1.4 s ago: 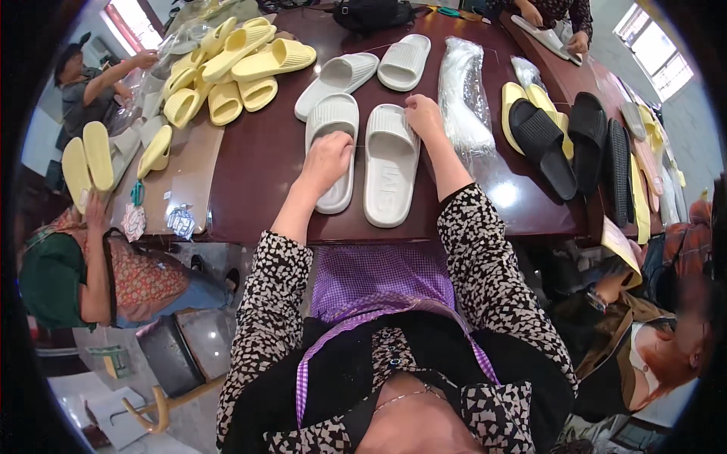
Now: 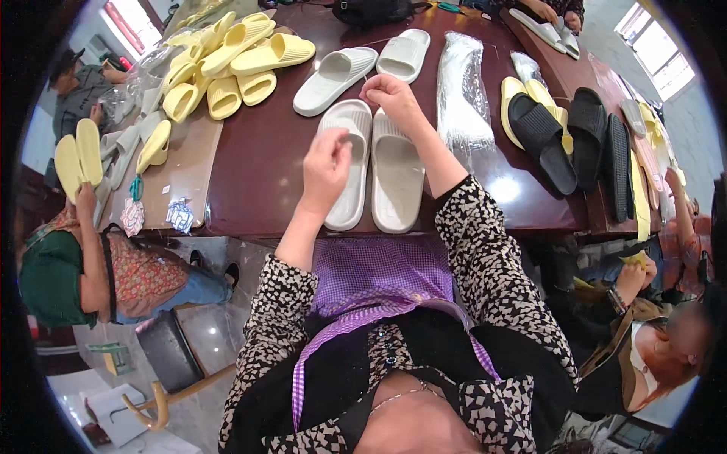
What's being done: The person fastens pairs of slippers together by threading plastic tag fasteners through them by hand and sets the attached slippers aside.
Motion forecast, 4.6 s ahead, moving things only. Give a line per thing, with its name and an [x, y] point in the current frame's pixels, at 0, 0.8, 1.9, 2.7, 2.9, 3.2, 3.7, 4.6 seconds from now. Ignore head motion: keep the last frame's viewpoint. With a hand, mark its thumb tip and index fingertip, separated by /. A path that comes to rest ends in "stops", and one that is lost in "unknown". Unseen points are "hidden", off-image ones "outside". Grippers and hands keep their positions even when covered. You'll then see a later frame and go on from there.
white slipper: [346, 165] [352, 182] [353, 182] [353, 182] [353, 182] [341, 176] [371, 179] [543, 85]
white slipper: [398, 168] [398, 185] [398, 194] [398, 194] [398, 194] [395, 180] [419, 150] [579, 107]
thin plastic tag fastener: [366, 119] [375, 114] [367, 117] [363, 106] [386, 122] hidden hidden hidden
yellow slipper: hidden hidden hidden hidden hidden [174, 167] [174, 167] [199, 176]
yellow slipper: hidden hidden hidden hidden hidden [205, 141] [205, 141] [239, 144]
left hand: [346, 144]/[344, 132] [359, 114]/[361, 115] [360, 114]/[362, 114] [340, 112]/[341, 103] [295, 118]/[293, 111] [307, 127]/[308, 122] [324, 127]/[324, 123] [216, 168]/[187, 170]
right hand: [365, 95]/[360, 92] [385, 104]/[380, 100] [378, 122]/[376, 120] [382, 108]/[382, 103] [392, 135]/[395, 131] [365, 178]/[377, 179] [408, 156]/[419, 161] [561, 128]/[565, 121]

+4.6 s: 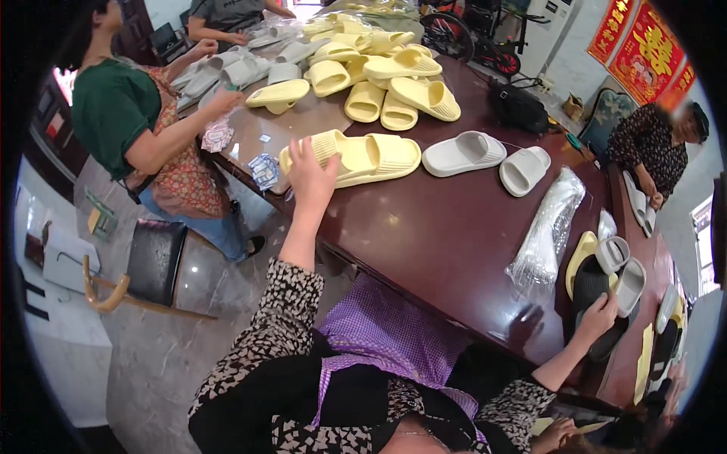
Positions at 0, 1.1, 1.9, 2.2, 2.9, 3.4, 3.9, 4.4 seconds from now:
white slipper: [613, 255] [630, 347] stops
white slipper: [629, 286] [640, 349] stops
yellow slipper: [329, 159] [415, 234] [422, 246] [419, 239] stops
yellow slipper: [377, 159] [501, 268] [473, 266] stops
thin plastic tag fastener: hidden hidden hidden hidden [513, 302] [511, 292] [442, 312] [450, 273]
left hand: [331, 157]/[305, 139] [386, 231]/[388, 197] [425, 257]/[441, 242] [454, 308]/[470, 303] [507, 297]/[519, 292] [503, 296]/[506, 294] [445, 315]/[448, 313] [445, 261]/[448, 257]
right hand: [606, 295]/[612, 291] [536, 280]/[525, 270] [534, 276]/[535, 273] [516, 274]/[517, 278] [515, 308]/[513, 309] [530, 264]/[533, 252] [535, 253]/[539, 239] [465, 298]/[466, 285]

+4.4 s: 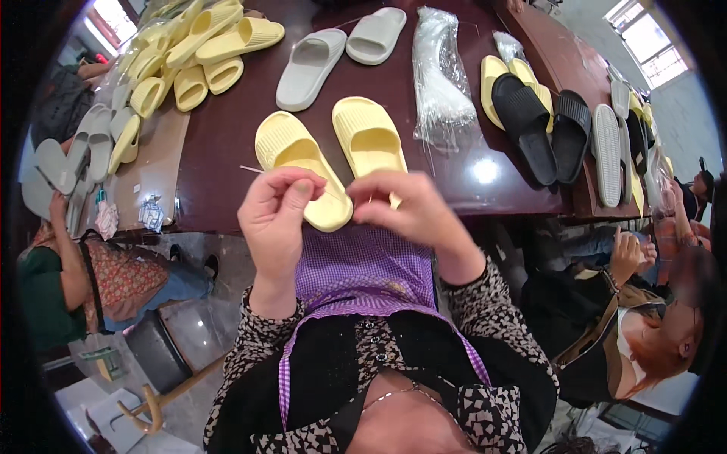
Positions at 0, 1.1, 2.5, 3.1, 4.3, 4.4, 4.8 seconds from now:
yellow slipper: [371, 152] [371, 152] [371, 152] [371, 152] [371, 152] [359, 159] [357, 161]
thin plastic tag fastener: [324, 187] [414, 206] [355, 157] [362, 142] [343, 151] [332, 147] [293, 122]
left hand: [303, 182]/[307, 175] [383, 215]/[391, 204] [333, 167]/[330, 167] [343, 169]/[342, 168] [319, 155]/[317, 150] stops
right hand: [364, 200]/[357, 186] [450, 132]/[447, 135] [382, 143]/[383, 136] [376, 93]/[386, 95] [356, 86]/[357, 83] [333, 85]/[334, 82] [285, 110]/[285, 109]

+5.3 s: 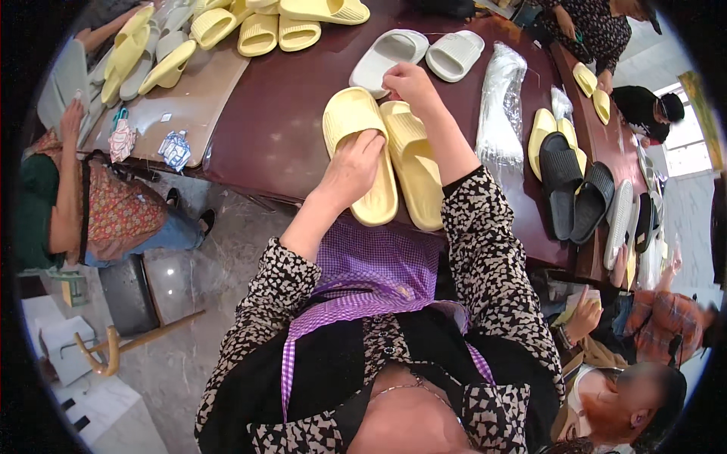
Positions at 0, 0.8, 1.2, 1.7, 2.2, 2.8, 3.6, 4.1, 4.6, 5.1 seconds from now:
yellow slipper: [359, 155] [374, 166] [378, 168] [378, 168] [378, 168] [378, 168] [378, 168] [378, 168] [378, 168] [374, 160]
yellow slipper: [413, 166] [433, 177] stops
thin plastic tag fastener: [384, 108] [421, 105] [419, 105] [410, 105] [409, 110] [408, 109] [410, 106] [413, 110] [420, 90] [417, 99]
white slipper: hidden hidden hidden hidden hidden hidden hidden [206, 85] [206, 85] [248, 96]
white slipper: hidden hidden hidden hidden hidden hidden hidden [254, 64] [254, 64] [292, 74]
left hand: [375, 155]/[381, 141] [416, 106]/[414, 105] [407, 103]/[408, 104] [400, 99]/[403, 101] [398, 94]/[401, 99] [399, 95]/[402, 99] [405, 101]/[406, 102] [408, 105]/[410, 103] [397, 103]/[396, 93] [212, 125]/[197, 117]
right hand: [384, 79]/[383, 80] [429, 103]/[428, 100] [427, 109]/[426, 105] [423, 116]/[421, 114] [420, 117]/[419, 114] [419, 118]/[417, 116] [417, 116]/[416, 115] [421, 114]/[419, 111] [440, 107]/[440, 101] [402, 165]/[414, 166]

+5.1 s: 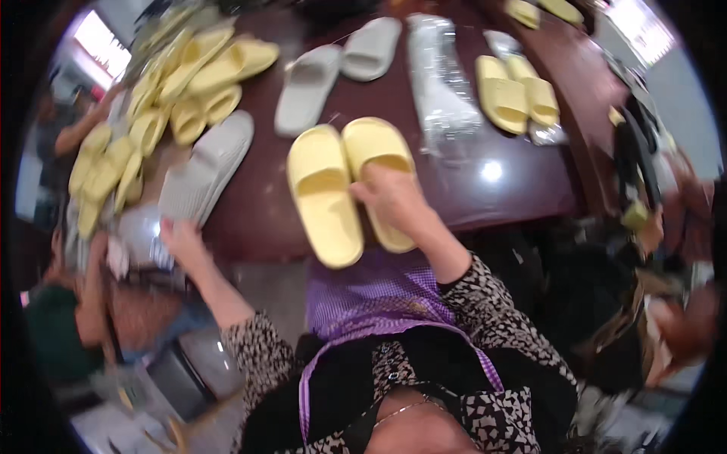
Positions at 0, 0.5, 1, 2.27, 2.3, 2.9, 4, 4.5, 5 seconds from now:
yellow slipper: [324, 195] [374, 161] [574, 84] stops
yellow slipper: [383, 182] [444, 148] [606, 117] stops
white slipper: [193, 187] [188, 197] [231, 198] [318, 190] [321, 191] [313, 195] stops
white slipper: [222, 150] [219, 160] [284, 147] [382, 174] stops
thin plastic tag fastener: hidden hidden hidden [439, 167] [439, 167] [450, 191] [302, 266] [397, 219] [415, 234]
left hand: [179, 222]/[164, 220] [168, 230]/[171, 223] [200, 243]/[208, 229] [316, 182]/[314, 163] [329, 186]/[328, 167] [438, 183]/[447, 173] [270, 251]/[272, 242] [383, 234]/[388, 230] [358, 260]/[361, 253]
right hand: [349, 189]/[364, 184] [415, 140]/[421, 148] [502, 91]/[492, 86] [441, 177]/[452, 178] [441, 177]/[452, 179] [455, 203]/[455, 211] [449, 127]/[443, 115] [406, 187]/[402, 188] [429, 165]/[425, 169]

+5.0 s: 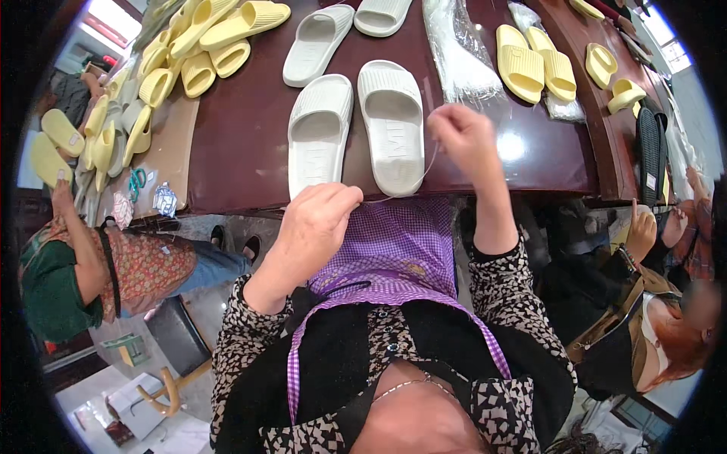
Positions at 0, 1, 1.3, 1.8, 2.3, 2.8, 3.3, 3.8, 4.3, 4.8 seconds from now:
thin plastic tag fastener: [415, 185] [372, 123] [367, 127] [370, 116] [369, 114] [378, 129] [359, 188] [361, 123] [367, 111] [358, 116]
left hand: [353, 206]/[355, 197] [342, 144]/[340, 143] [344, 144]/[340, 143] [334, 137]/[336, 132] [335, 133]/[335, 128] [321, 165]/[318, 164] [323, 193]/[320, 191] [340, 139]/[333, 139] [351, 131]/[339, 136] [347, 138]/[339, 131]
right hand: [436, 117]/[432, 122] [413, 124]/[409, 108] [422, 95]/[422, 87] [401, 66]/[411, 70] [417, 61]/[420, 61] [419, 132]/[413, 119] [378, 175]/[379, 169] [386, 115]/[382, 109] [413, 63]/[420, 70] [366, 48]/[371, 48]

